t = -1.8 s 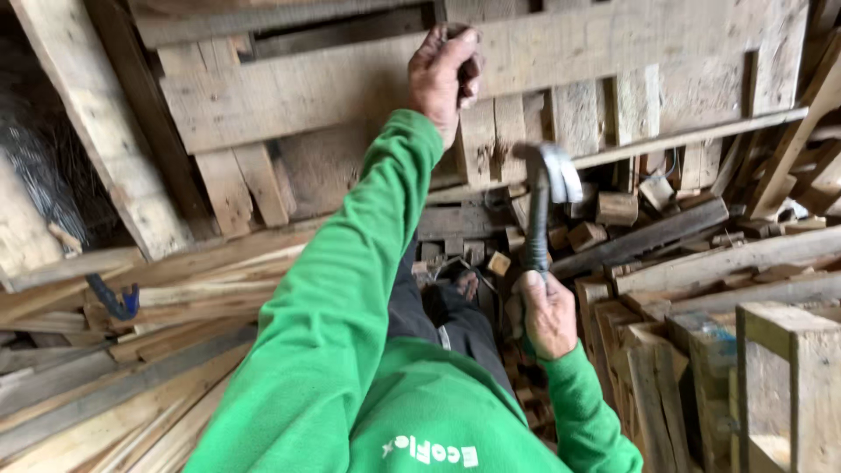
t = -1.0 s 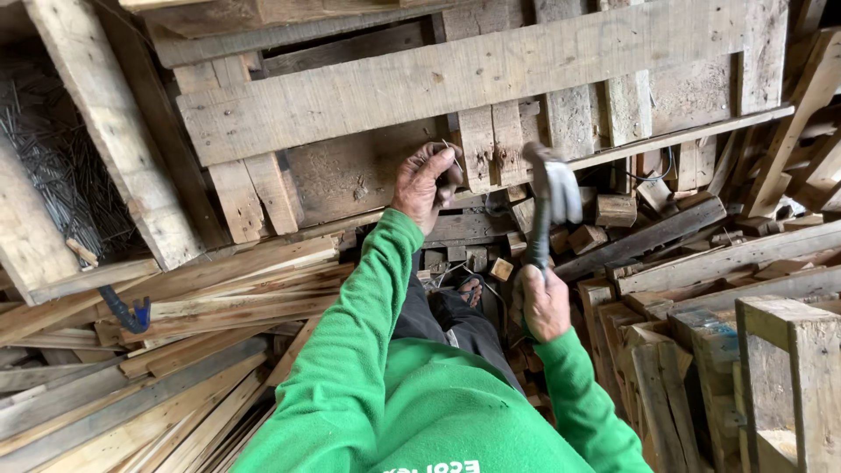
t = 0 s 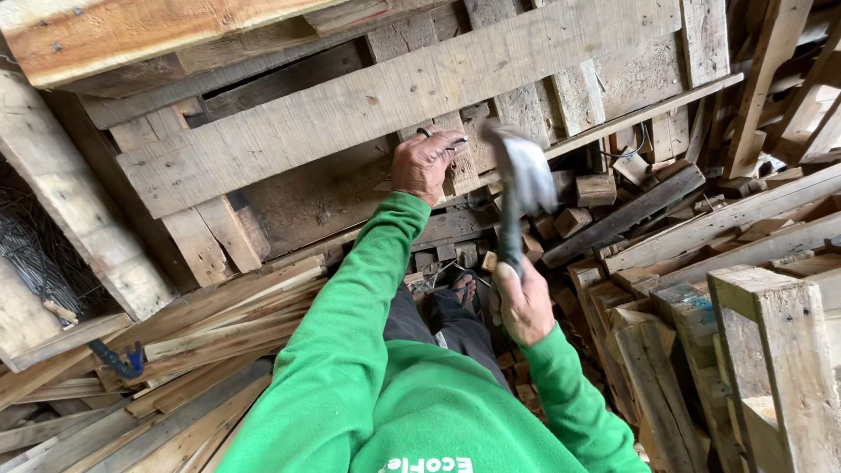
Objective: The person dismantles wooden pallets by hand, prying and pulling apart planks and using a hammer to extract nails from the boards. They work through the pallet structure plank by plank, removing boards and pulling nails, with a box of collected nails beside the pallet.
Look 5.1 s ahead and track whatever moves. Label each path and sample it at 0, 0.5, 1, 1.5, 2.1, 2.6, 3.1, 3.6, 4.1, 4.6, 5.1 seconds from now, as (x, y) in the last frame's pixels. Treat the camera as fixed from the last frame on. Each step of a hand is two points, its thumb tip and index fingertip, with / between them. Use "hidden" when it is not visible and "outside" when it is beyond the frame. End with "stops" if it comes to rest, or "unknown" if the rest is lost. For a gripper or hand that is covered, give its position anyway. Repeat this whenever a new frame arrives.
claw hammer: (513, 217) (551, 202) (619, 203) (584, 221) (462, 218) (489, 227) (504, 220) (495, 234) (468, 224) (473, 211) (477, 219)
small bunch of nails: (444, 139) (395, 34) (392, 29) (399, 28) (387, 159) (371, 159) (402, 145) (409, 153) (412, 150) (342, 56) (352, 56)
left hand: (462, 147)/(465, 133) (407, 33)/(401, 26) (397, 38)/(393, 17) (405, 29)/(395, 14) (380, 144)/(382, 146) (393, 149)/(393, 143) (420, 133)/(423, 132) (435, 148)/(433, 139) (439, 151)/(439, 138) (349, 32)/(346, 31) (357, 36)/(352, 35)
right hand: (504, 268)/(496, 276) (525, 230)/(509, 246) (539, 225)/(522, 242) (526, 226)/(517, 242) (468, 255)/(472, 272) (495, 254)/(488, 271) (505, 257)/(497, 276) (495, 273)/(492, 289) (487, 262)/(487, 273) (500, 242)/(503, 254) (496, 235)/(497, 246)

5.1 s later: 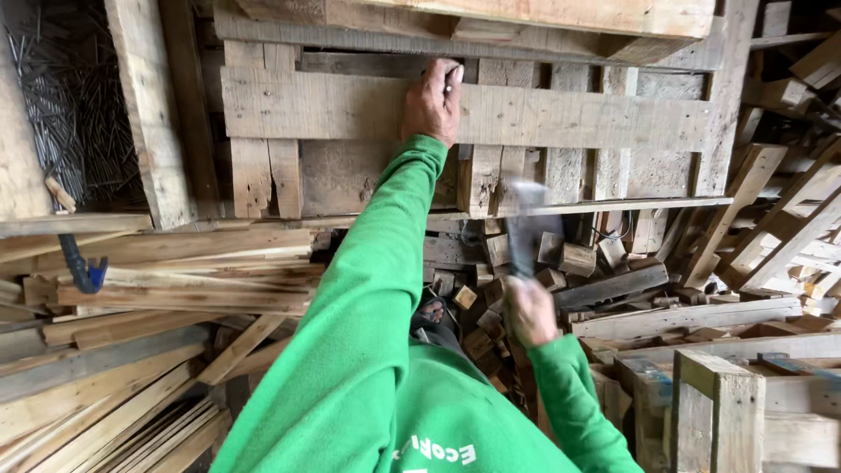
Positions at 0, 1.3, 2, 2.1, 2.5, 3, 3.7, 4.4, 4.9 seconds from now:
claw hammer: (522, 243) (469, 238) (362, 152) (323, 140) (130, 82) (142, 94) stops
weathered four-plank wooden pallet: (493, 59) (493, 59) (493, 59) (493, 59) (493, 59) (493, 59) (493, 59) (470, 1) outside
orange-toned pallet runner with blocks: (493, 18) (493, 18) (493, 18) (493, 18) (493, 18) (472, 29) (657, 33) (642, 145) (663, 133)
left hand: (461, 65)/(456, 63) (371, 248)/(378, 252) (226, 109)/(249, 128) (179, 118)/(194, 120) (58, 134)/(92, 161) (353, 66)/(347, 31) (618, 45)/outside (556, 159)/(525, 138) (582, 153)/(543, 145)
right hand: (518, 266)/(510, 278) (470, 283)/(472, 292) (396, 200)/(419, 198) (366, 185)/(384, 169) (201, 131)/(185, 86) (510, 9)/outside (621, 138)/(607, 107) (615, 213)/(630, 205) (654, 219)/(645, 224)

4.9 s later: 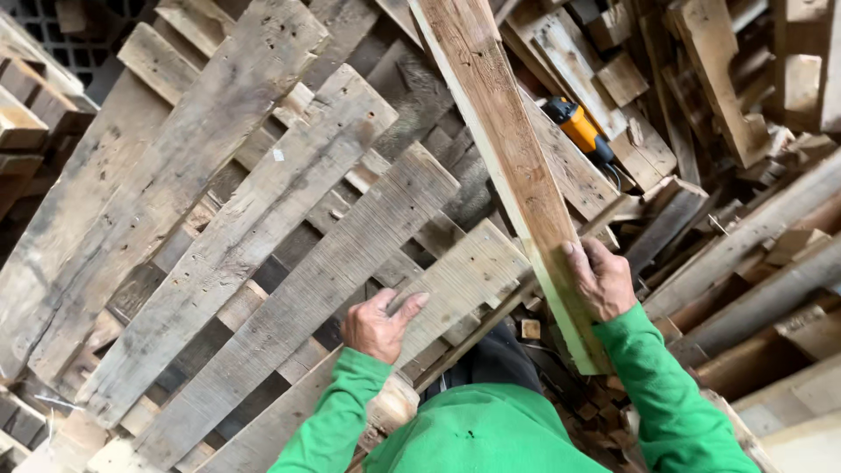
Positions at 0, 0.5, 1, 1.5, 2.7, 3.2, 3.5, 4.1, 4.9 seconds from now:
claw hammer: outside outside outside outside outside outside outside (298, 445) (485, 269)
weathered four-plank wooden pallet: (256, 276) (257, 268) (271, 261) (273, 268) (274, 240) (254, 237) (269, 227) (244, 302) (263, 279)
orange-toned pallet runner with blocks: (513, 151) (426, 135) (430, 154) (450, 166) (468, 148) stops
left hand: (424, 299)/(397, 306) (436, 281)/(406, 298) (436, 288)/(410, 302) (442, 273)/(413, 284) (339, 333)/(311, 330) (251, 421)/(230, 461) (188, 447)/(148, 462) (360, 466)/outside (300, 400)/(277, 357)
right hand: (567, 250)/(570, 248) (490, 172)/(485, 185) (493, 186)/(481, 185) (493, 172)/(486, 186) (491, 252)/(483, 246) (407, 245)/(418, 262) (408, 248)/(428, 264) (342, 369)/(334, 373) (475, 246)/(476, 220)

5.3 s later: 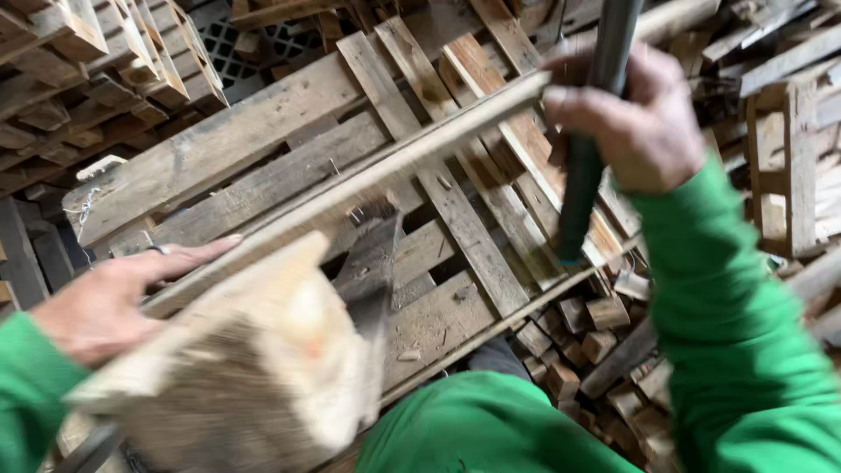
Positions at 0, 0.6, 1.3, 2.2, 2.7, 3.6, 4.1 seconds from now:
claw hammer: (602, 92) (525, 84) (594, 300) (575, 328) (673, 265) (663, 267) (705, 265)
weathered four-plank wooden pallet: (335, 230) (348, 213) (372, 227) (380, 190) (377, 178) stops
left hand: (198, 331)/(228, 259) (204, 191)/(180, 165) (303, 168)/(297, 160) (388, 219)/(386, 220) (559, 228)/(550, 193) (555, 230)/(544, 199) (556, 233)/(543, 199)
right hand: (556, 99)/(551, 71) (482, 26)/(482, 43) (577, 335)/(572, 351) (553, 368)/(564, 362) (649, 292)/(640, 297) (644, 298)/(661, 297) (662, 292)/(679, 298)

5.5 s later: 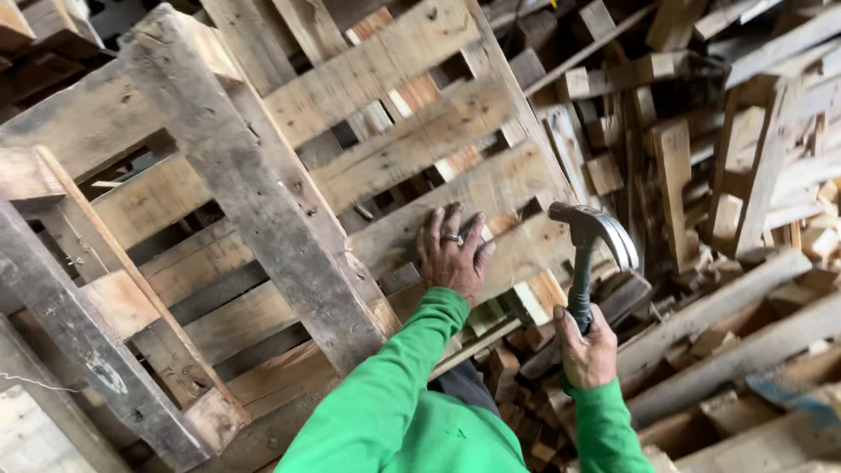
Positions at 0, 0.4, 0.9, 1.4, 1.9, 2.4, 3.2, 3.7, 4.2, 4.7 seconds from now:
claw hammer: (582, 279) (694, 142) (601, 64) (537, 65) (473, 299) outside outside stops
weathered four-plank wooden pallet: (282, 230) (282, 230) (282, 230) (282, 230) (282, 230) (204, 240) (315, 218) (300, 184) (305, 197) (316, 225)
left hand: (483, 239)/(472, 209) (387, 89)/(353, 58) (395, 98)/(363, 69) (396, 95)/(363, 61) (375, 157)/(427, 147) (9, 450)/(44, 439) (50, 279)/(53, 280) outside outside/(10, 243) outside/(34, 272)
right hand: (560, 307)/(565, 315) (610, 187)/(606, 165) (557, 100)/(561, 102) (531, 116)/(548, 125) (455, 336)/(454, 350) (247, 378)/(235, 366) (266, 118)/(291, 111) (242, 83)/(263, 91) (208, 67)/(225, 75) (348, 119)/(348, 122)

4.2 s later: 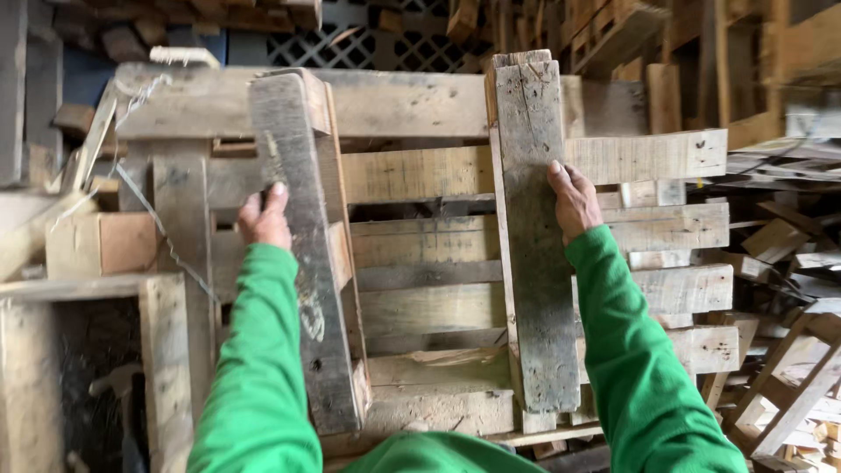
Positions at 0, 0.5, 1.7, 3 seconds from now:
weathered four-plank wooden pallet: (513, 256) (479, 275) (516, 245) (506, 76)
left hand: (279, 176)/(279, 178) (263, 175)/(265, 204) (274, 183)/(289, 214) outside
right hand: (548, 151)/(536, 154) (614, 229)/(593, 225) (546, 226)/(545, 226) (678, 150)/(688, 113)

